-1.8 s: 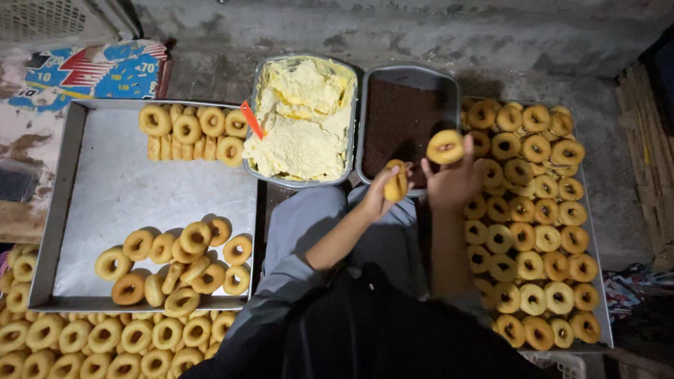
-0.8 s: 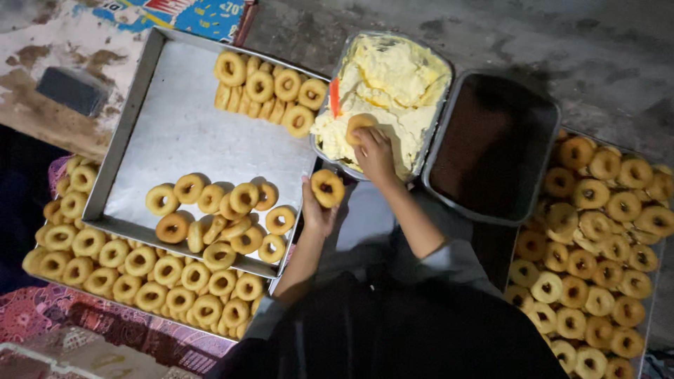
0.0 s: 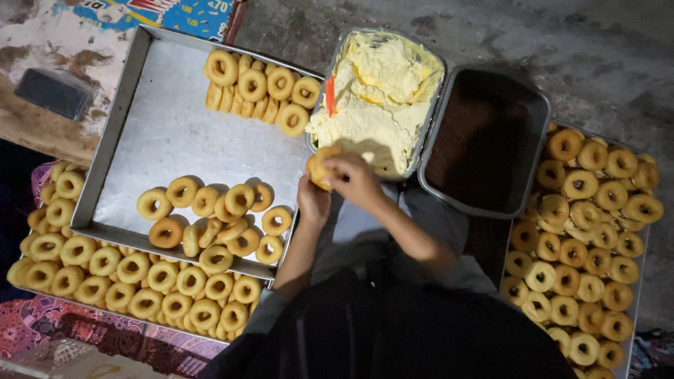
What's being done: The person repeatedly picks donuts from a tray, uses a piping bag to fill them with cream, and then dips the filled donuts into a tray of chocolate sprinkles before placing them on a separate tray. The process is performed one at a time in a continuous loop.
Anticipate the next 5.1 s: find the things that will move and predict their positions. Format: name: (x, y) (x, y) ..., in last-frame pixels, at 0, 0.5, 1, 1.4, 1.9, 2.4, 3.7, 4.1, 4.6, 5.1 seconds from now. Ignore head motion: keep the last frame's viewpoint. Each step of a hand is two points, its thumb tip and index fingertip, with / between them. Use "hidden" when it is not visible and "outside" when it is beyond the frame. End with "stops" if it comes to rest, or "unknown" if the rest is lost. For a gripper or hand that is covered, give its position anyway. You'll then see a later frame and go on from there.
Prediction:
ring donut: (317, 171) (340, 175) (367, 182) (377, 192) (418, 182) (461, 155) hidden hidden hidden hidden
ring donut: (327, 165) (370, 162) (397, 170) (417, 176) (443, 170) (477, 183) (614, 217) stops
ring donut: (239, 199) (239, 199) (239, 199) (239, 199) (239, 199) (239, 199) (239, 199) (236, 202) (320, 198) (350, 227)
ring donut: (260, 197) (260, 197) (260, 197) (260, 197) (260, 197) (260, 197) (260, 197) (260, 197) (304, 195) (377, 227)
left hand: (306, 171)/(318, 158) (322, 174)/(337, 161) (351, 182)/(363, 169) (357, 183)/(375, 174) (403, 173)/(418, 169) (455, 158)/(453, 151) (313, 179)/(307, 167) (261, 203)/(218, 195) (315, 197)/(290, 190) (333, 211)/(350, 203)
right hand: (332, 174)/(332, 161) (365, 171)/(367, 158) (394, 183)/(395, 169) (414, 190)/(411, 177) (450, 181)/(451, 169) (496, 185)/(494, 177) (633, 215)/(625, 208) (624, 234)/(627, 231) (381, 238)/(382, 220) (392, 222)/(385, 206)

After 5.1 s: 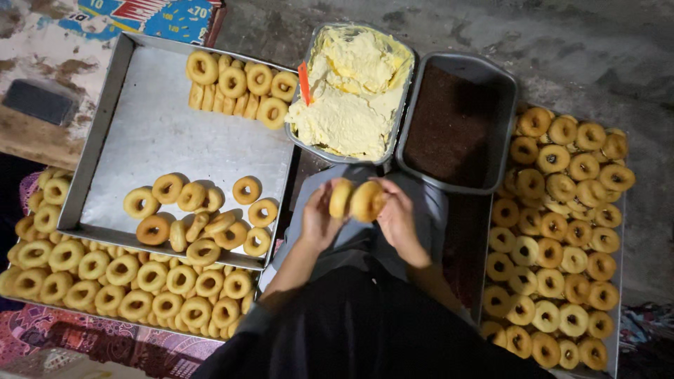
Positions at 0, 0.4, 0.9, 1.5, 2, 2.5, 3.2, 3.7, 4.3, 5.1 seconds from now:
ring donut: (340, 199) (312, 187) (299, 161) (300, 160) (363, 155) (439, 133) (504, 166) hidden hidden hidden
ring donut: (366, 201) (327, 192) (321, 121) (307, 153) (408, 143) (461, 155) (507, 159) (623, 202) (601, 203) (601, 203)
left hand: (323, 184)/(340, 178) (313, 178)/(309, 181) (278, 155)/(296, 148) (284, 153)/(304, 145) (347, 153)/(360, 148) (432, 134)/(431, 133) (460, 146)/(451, 127) (382, 164)/(380, 144) (264, 166)/(252, 157) (242, 68)/(228, 52)
right hand: (380, 194)/(373, 179) (333, 196)/(333, 181) (318, 132)/(317, 120) (315, 163)/(313, 150) (410, 151)/(414, 139) (475, 156)/(474, 147) (526, 169)/(520, 157) (635, 201)/(628, 196) (638, 195)/(634, 196) (522, 185)/(528, 180)

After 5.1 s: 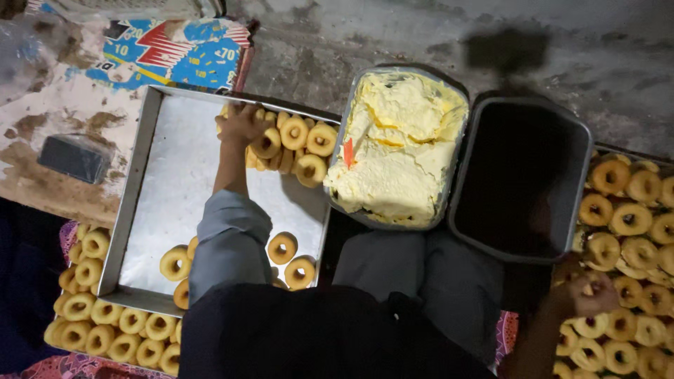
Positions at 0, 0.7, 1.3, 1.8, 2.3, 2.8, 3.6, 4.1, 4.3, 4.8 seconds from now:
bunch of ring donuts: (251, 135) (277, 215) (256, 228) stops
ring donut: hidden hidden hidden (326, 234) (350, 252) (335, 243) (352, 225) (350, 224) (360, 230) (403, 230)
ring donut: hidden hidden hidden (340, 239) (364, 256) (378, 220) (384, 200) (364, 238) (385, 230) (437, 244)
left hand: (272, 125)/(257, 106) (289, 185)/(287, 179) (317, 142)/(301, 123) (337, 237)/(312, 225) (340, 243)/(339, 243) (318, 241)/(329, 233) (333, 226)/(348, 216) (338, 231)/(353, 221) (345, 234)/(358, 223) (389, 236)/(402, 226)
right hand: (599, 268)/(607, 263) (574, 280)/(578, 278) (556, 273)/(557, 273) (381, 258)/(383, 234) (365, 272)/(370, 262) (371, 237)/(372, 226) (378, 215)/(378, 203) (374, 255)/(370, 243) (384, 249)/(383, 235) (432, 261)/(433, 247)

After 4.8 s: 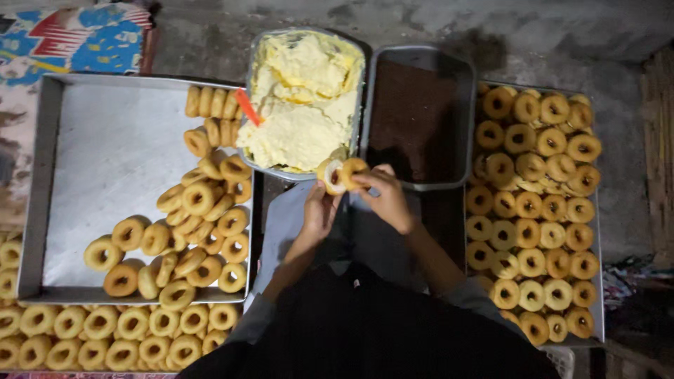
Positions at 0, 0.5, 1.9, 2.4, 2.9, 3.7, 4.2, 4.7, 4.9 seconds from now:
ring donut: (333, 176) (399, 141) hidden hidden hidden hidden hidden hidden hidden
ring donut: (355, 174) (422, 151) (497, 197) stops
ring donut: hidden hidden hidden hidden (221, 176) (285, 206) (262, 182) stops
ring donut: hidden hidden hidden hidden (240, 176) (295, 205) (272, 147) (272, 147) (279, 170)
left hand: (320, 183)/(331, 173) (398, 147)/(396, 140) (194, 213)/(192, 210) (245, 162)/(228, 151) (255, 181)/(232, 171) (277, 205)/(296, 195) (238, 183)/(255, 171) stops
right hand: (354, 192)/(351, 177) (425, 155)/(425, 149) (510, 192)/(510, 191) (495, 202)/(507, 205) (377, 191)/(381, 179) (298, 215)/(299, 200) (271, 162)/(267, 146) (276, 165)/(272, 150) (284, 187)/(272, 174)

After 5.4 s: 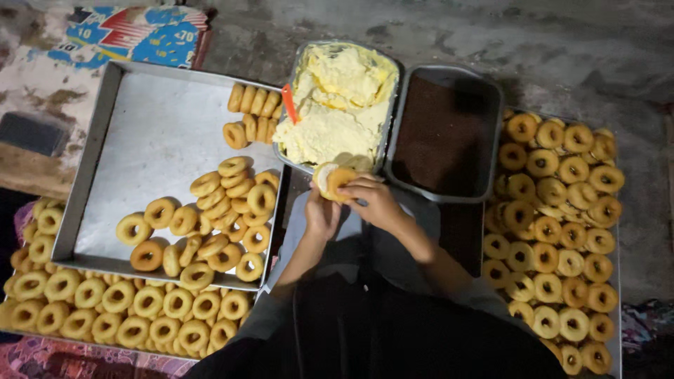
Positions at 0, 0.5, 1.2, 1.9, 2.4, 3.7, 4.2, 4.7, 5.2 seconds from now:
ring donut: (326, 180) (371, 174) (422, 156) (529, 206) hidden hidden hidden hidden hidden
ring donut: (342, 184) (386, 174) (458, 164) (538, 197) (550, 222) stops
ring donut: (235, 135) (235, 135) (235, 135) (235, 135) (235, 135) (328, 205) (298, 191) (301, 183) (312, 175)
ring donut: (250, 127) (250, 127) (250, 127) (250, 127) (250, 127) (356, 179) (330, 145) (334, 148) (325, 178)
left hand: (316, 180)/(330, 172) (360, 175)/(375, 168) (413, 151)/(418, 154) (434, 164)/(427, 144) (258, 183)/(254, 181) (312, 188)/(321, 188) (278, 184)/(291, 179) (285, 185)/(295, 174) (300, 178)/(312, 167)
right hand: (347, 201)/(340, 188) (391, 193)/(388, 179) (465, 166)/(472, 154) (544, 205)/(537, 193) (555, 212)/(551, 214) (356, 178)/(367, 161) (324, 156)/(319, 142) (324, 160)/(318, 148) (329, 189)/(321, 174)

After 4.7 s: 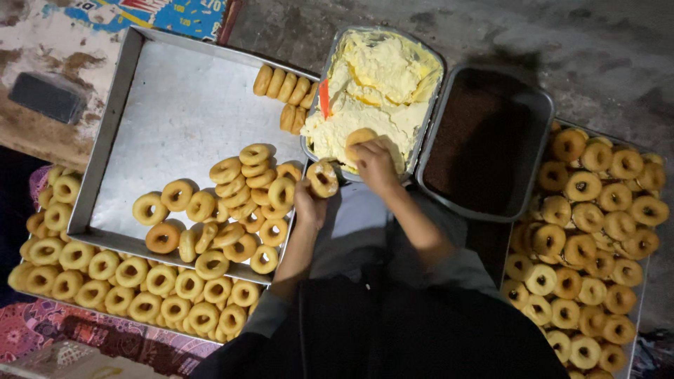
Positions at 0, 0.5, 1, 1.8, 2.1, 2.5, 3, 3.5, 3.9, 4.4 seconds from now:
ring donut: (322, 179) (337, 173) (404, 180) (458, 164) (486, 177) (634, 269) hidden hidden hidden hidden
ring donut: (361, 144) (350, 178) (415, 183) (475, 164) (486, 171) (654, 266) hidden hidden hidden hidden
ring donut: (263, 80) (263, 80) (263, 80) (263, 80) (263, 80) (263, 80) (263, 80) (252, 84) (329, 218) (327, 198)
ring donut: (276, 83) (276, 83) (276, 83) (276, 83) (276, 83) (276, 83) (276, 83) (265, 84) (340, 219) (349, 170)
left hand: (306, 179)/(317, 169) (323, 176)/(337, 165) (394, 177)/(407, 171) (444, 160)/(457, 160) (473, 168)/(476, 168) (427, 175)/(421, 147) (245, 132)/(226, 121) (268, 90)/(256, 76) (320, 203)/(326, 200) (309, 185)/(326, 186)
right hand: (353, 160)/(347, 147) (357, 196)/(351, 179) (424, 198)/(426, 183) (484, 183)/(491, 167) (507, 176)/(506, 166) (650, 270)/(645, 257) (623, 258)/(622, 262) (576, 240)/(587, 243) (345, 209)/(342, 189) (348, 183)/(347, 167)

